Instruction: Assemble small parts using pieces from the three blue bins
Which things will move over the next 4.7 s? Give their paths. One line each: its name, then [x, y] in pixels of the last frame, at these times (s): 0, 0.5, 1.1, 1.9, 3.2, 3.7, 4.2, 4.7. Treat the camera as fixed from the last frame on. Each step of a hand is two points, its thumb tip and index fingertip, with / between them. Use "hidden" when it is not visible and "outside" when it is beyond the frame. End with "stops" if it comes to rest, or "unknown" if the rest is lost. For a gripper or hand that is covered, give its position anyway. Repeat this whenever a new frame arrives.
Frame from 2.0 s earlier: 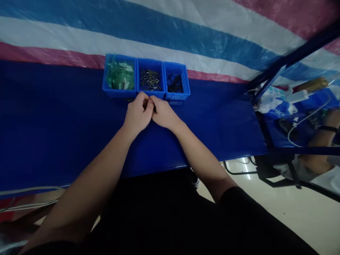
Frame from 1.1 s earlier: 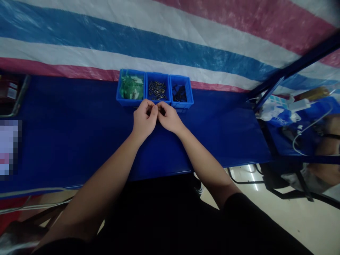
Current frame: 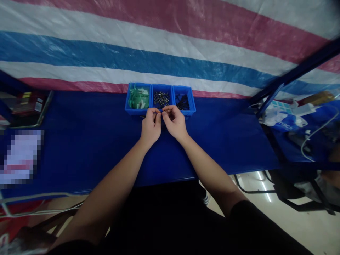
right hand: [164, 113]/[163, 110] [161, 114]/[160, 115] [161, 114]/[160, 111] [161, 115]/[159, 112] [162, 113]/[160, 116] [162, 113]/[161, 111] [161, 112]/[162, 113] [162, 112]/[162, 119]

